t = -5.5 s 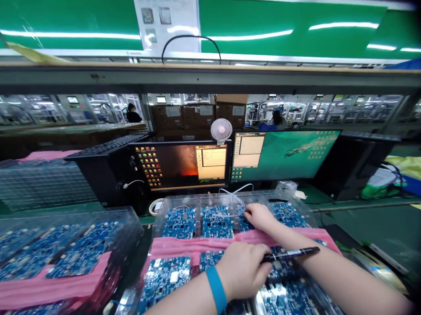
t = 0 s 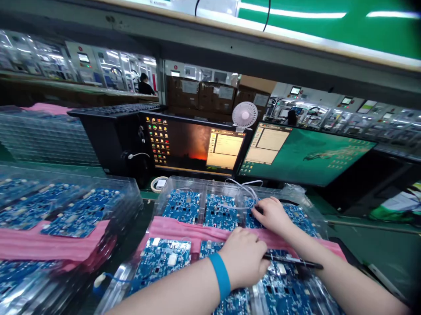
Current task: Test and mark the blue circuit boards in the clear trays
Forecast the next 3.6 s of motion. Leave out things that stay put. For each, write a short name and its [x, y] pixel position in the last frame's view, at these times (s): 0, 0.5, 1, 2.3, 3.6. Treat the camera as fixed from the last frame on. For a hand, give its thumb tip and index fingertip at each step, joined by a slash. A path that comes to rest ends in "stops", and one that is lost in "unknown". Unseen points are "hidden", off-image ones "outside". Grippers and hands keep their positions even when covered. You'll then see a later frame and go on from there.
black marker pen: [294, 261] [290, 254] [289, 253] [289, 254] [286, 249]

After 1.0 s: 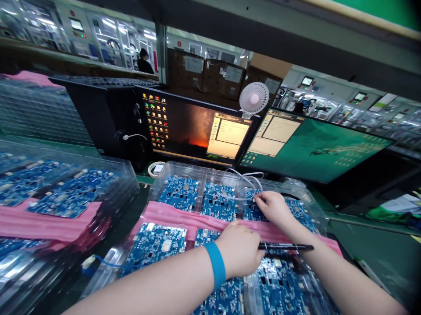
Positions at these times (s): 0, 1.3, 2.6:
white test cable: [257, 182] [257, 183] [250, 188]

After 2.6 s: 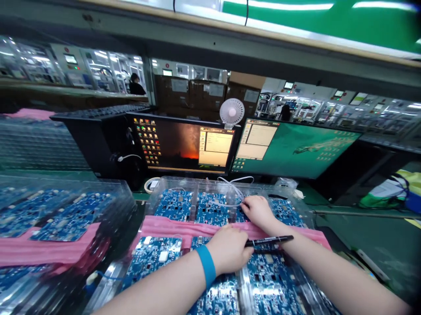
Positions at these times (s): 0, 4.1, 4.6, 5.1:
black marker pen: [270, 241] hidden hidden [309, 246]
left hand: [253, 250]/[246, 247] [256, 266]/[244, 264] [248, 260]/[241, 262] [253, 249]/[244, 242]

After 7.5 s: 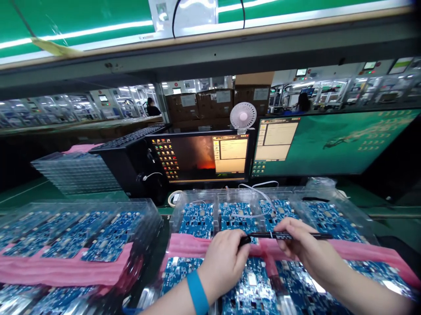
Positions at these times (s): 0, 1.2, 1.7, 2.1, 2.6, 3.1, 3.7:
black marker pen: [289, 235] [263, 260] [263, 259] [268, 269] [274, 271] stops
black marker cap: [245, 241] [246, 231] [248, 231] [249, 235] stops
white test cable: [249, 216] [246, 216] [246, 216] [247, 216] [211, 201] [210, 208] [211, 214]
left hand: [246, 245]/[247, 242] [231, 217]/[227, 215] [234, 215]/[230, 219] [234, 213]/[231, 220] [192, 202]/[191, 206] [191, 211]/[191, 217] [192, 213]/[191, 218]
right hand: [285, 223]/[279, 232] [259, 260]/[250, 252] [266, 264]/[247, 248] [267, 263]/[246, 251] [266, 264]/[248, 252] stops

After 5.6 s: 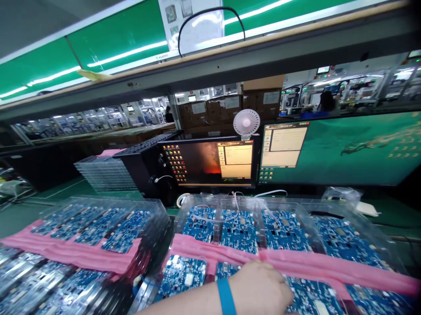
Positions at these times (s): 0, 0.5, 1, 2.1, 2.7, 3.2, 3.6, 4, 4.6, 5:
black marker pen: hidden hidden [346, 307] [316, 223] [323, 220] [334, 238] [319, 263] [323, 269] [313, 278] [314, 281]
black marker cap: hidden hidden [290, 286] [282, 267] [284, 269] [271, 250] [283, 263] [285, 274] stops
left hand: outside/[279, 302] outside/[281, 304] [297, 303]/[289, 269] [284, 275]/[285, 273] [288, 279]/[289, 274] [274, 254]/[274, 250] [282, 272]/[287, 264] [285, 281]/[286, 277] [281, 282]/[279, 273] [284, 284]/[279, 273]

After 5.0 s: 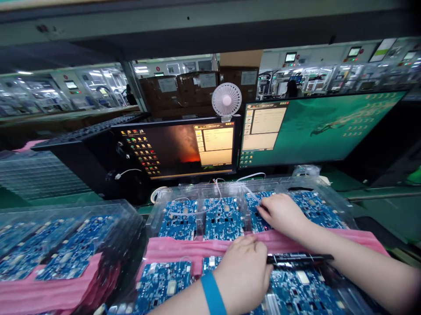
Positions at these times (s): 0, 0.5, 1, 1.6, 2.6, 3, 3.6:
black marker pen: [300, 260] [300, 259] [280, 221] [282, 223] stops
black marker cap: [271, 260] [270, 260] [262, 238] stops
white test cable: [252, 192] [252, 189] [295, 230] [290, 241] [289, 244] stops
left hand: [273, 269]/[267, 259] [273, 270]/[266, 260] [264, 243]/[261, 245] [266, 245]/[260, 246] stops
right hand: [260, 205]/[266, 212] [262, 199]/[266, 208] [306, 265]/[311, 278] [299, 281]/[298, 288] [298, 287]/[301, 294] stops

